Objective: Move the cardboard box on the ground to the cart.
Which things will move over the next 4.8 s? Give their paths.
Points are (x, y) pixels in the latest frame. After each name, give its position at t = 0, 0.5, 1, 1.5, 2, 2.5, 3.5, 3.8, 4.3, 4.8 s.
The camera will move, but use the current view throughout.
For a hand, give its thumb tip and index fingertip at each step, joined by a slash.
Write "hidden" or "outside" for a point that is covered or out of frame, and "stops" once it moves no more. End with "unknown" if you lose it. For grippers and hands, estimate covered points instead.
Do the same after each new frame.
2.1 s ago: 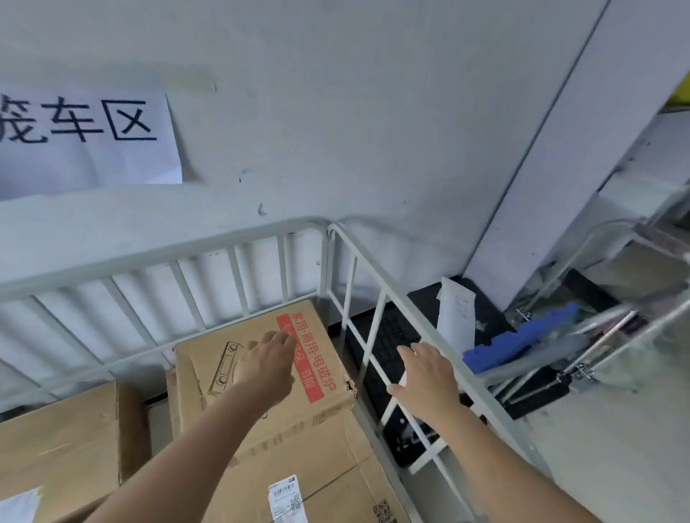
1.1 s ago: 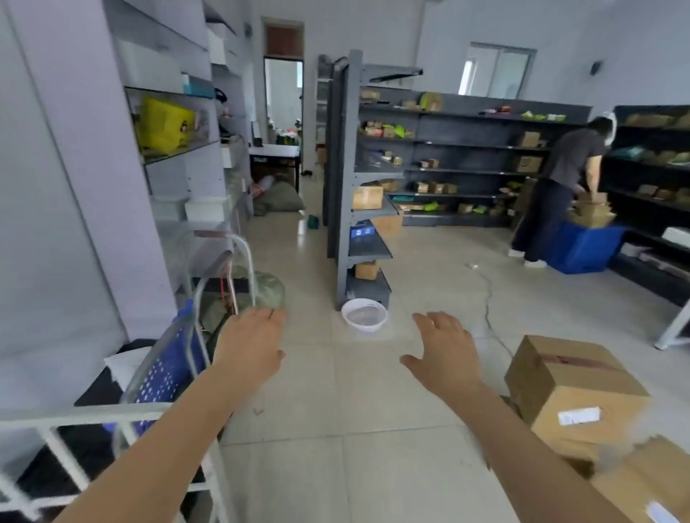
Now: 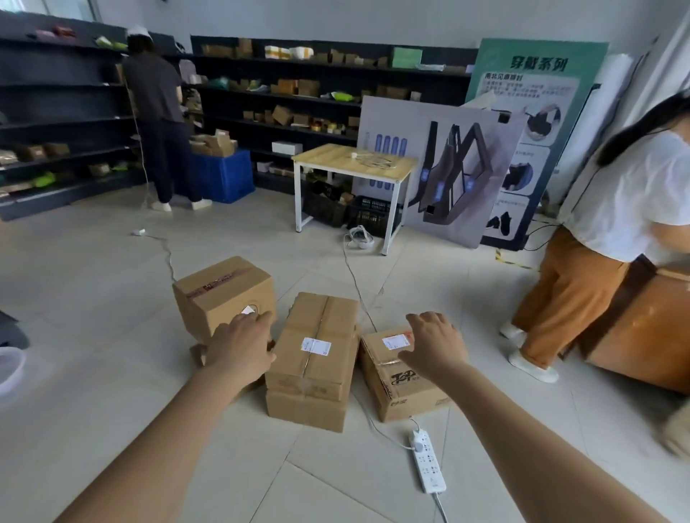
large cardboard box with dark taped seam: (315, 345) (315, 345) (315, 345) (315, 345) (315, 345) (315, 342) (315, 341) (305, 335) (274, 346) (194, 418)
left hand: (273, 346)/(267, 318) (312, 324)/(308, 309) (304, 313)/(301, 307) (309, 316)/(298, 317) (312, 344)/(302, 354) (312, 361)/(298, 382) (298, 362)/(285, 382) (287, 359)/(273, 378) (253, 386)/(243, 412) (172, 518)/outside
right hand: (400, 349)/(407, 320) (400, 316)/(404, 297) (372, 288)/(374, 280) (356, 282)/(355, 277) (342, 297)/(343, 293) (332, 312)/(335, 297) (331, 302)/(340, 292) (324, 295)/(331, 284) (294, 292)/(300, 282) (219, 322)/(222, 307)

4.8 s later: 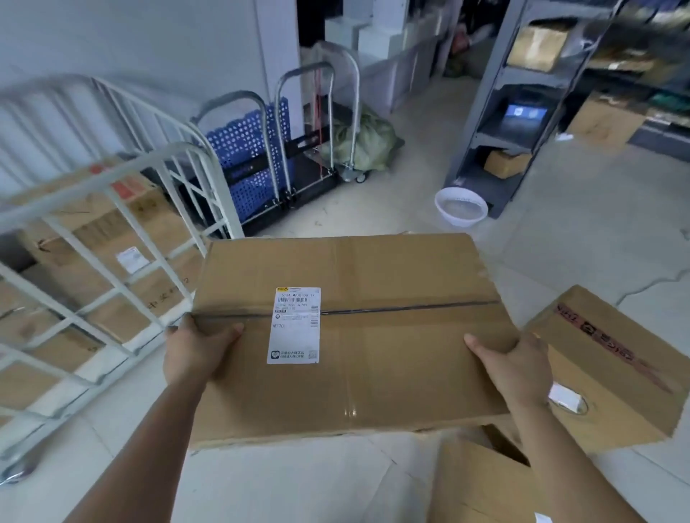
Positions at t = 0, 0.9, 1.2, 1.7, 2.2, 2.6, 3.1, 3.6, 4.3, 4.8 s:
large cardboard box with dark taped seam: (349, 332) (82, 202) outside outside outside outside (61, 181) (97, 214) (123, 246) (132, 251)
left hand: (240, 323)/(202, 321) outside outside outside outside outside outside (20, 228)/outside (66, 267)/(38, 277) (90, 275)/(47, 277)
right hand: (467, 336)/(506, 340) (213, 142)/(249, 133) (107, 103)/(151, 100) (40, 43)/(88, 43) (49, 52)/(88, 52) (72, 93)/(104, 92) (124, 144)/(145, 141) (152, 177)/(170, 173) (173, 213)/(189, 210) (177, 223)/(181, 208)

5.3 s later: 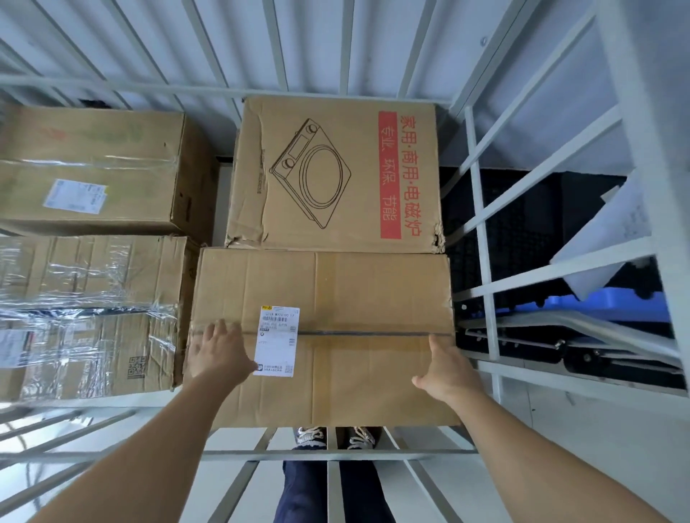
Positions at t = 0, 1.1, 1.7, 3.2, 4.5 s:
large cardboard box with dark taped seam: (323, 334) (395, 351) stops

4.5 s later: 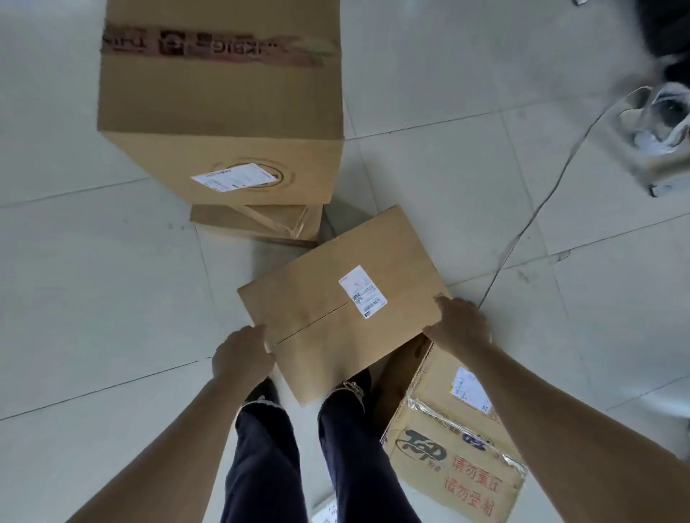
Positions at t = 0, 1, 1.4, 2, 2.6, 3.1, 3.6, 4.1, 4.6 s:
plain cardboard box marked 中关村22: (345, 302) (341, 297) (322, 314) (170, 429) hidden hidden hidden hidden hidden
left hand: (273, 348)/(264, 329) (284, 345)/(262, 345) (231, 354)/(210, 366) outside unknown
right hand: (428, 325)/(438, 302) (399, 289)/(436, 274) (386, 284)/(427, 274) (305, 345)/(368, 308) unknown

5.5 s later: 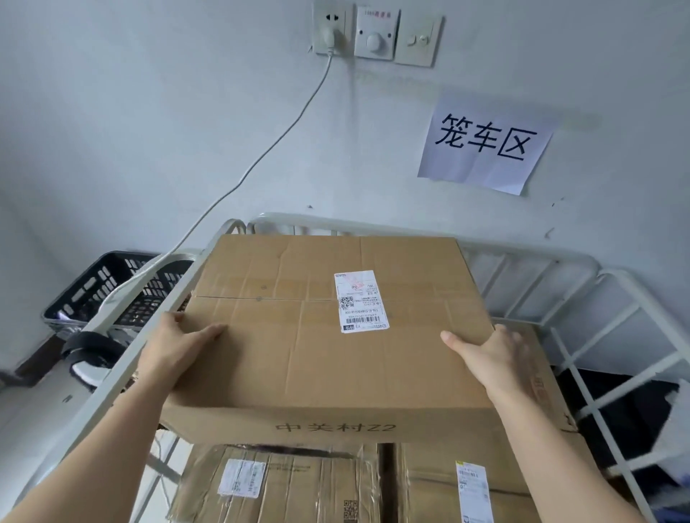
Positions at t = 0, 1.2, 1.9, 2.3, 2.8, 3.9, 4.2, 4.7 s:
plain cardboard box marked 中关村22: (334, 329) (318, 321) (317, 319) (317, 312) (319, 309) hidden hidden hidden
left hand: (224, 322)/(184, 315) (260, 325)/(234, 319) (259, 331)/(235, 317) (278, 338)/(266, 320) (325, 315)/(328, 294) unknown
right hand: (442, 330)/(490, 336) (378, 335)/(411, 338) (372, 342)/(404, 339) (365, 344)/(384, 331) (398, 333)/(416, 316) unknown

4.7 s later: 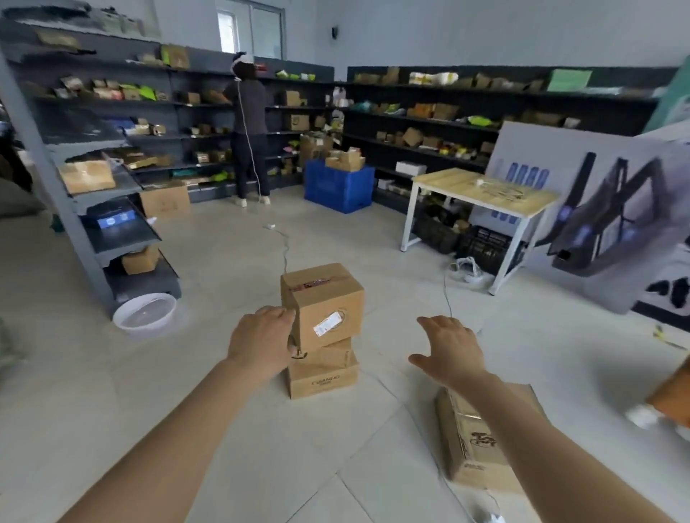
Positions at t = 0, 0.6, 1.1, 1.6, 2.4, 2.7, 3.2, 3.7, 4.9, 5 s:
cardboard box with TOP logo and red text: (491, 437) (491, 437) (491, 437) (491, 437) (500, 420) (495, 431) (497, 394) (487, 327) (355, 314) (336, 324)
left hand: (296, 338)/(294, 303) (416, 331)/(415, 322) (459, 338)/(456, 334) (477, 354)/(471, 350) (468, 418)/(458, 412) (466, 433)/(454, 426) (464, 386)/(454, 385) (455, 329)/(438, 327) (345, 364)/(323, 381) (325, 382)/(296, 403)
right hand: (407, 351)/(418, 317) (521, 365)/(531, 344) (549, 363)/(557, 354) (563, 370)/(570, 367) (550, 430)/(557, 429) (542, 437)/(554, 442) (543, 395)/(553, 400) (533, 322)/(540, 322) (402, 266)/(399, 263) (384, 270)/(380, 268)

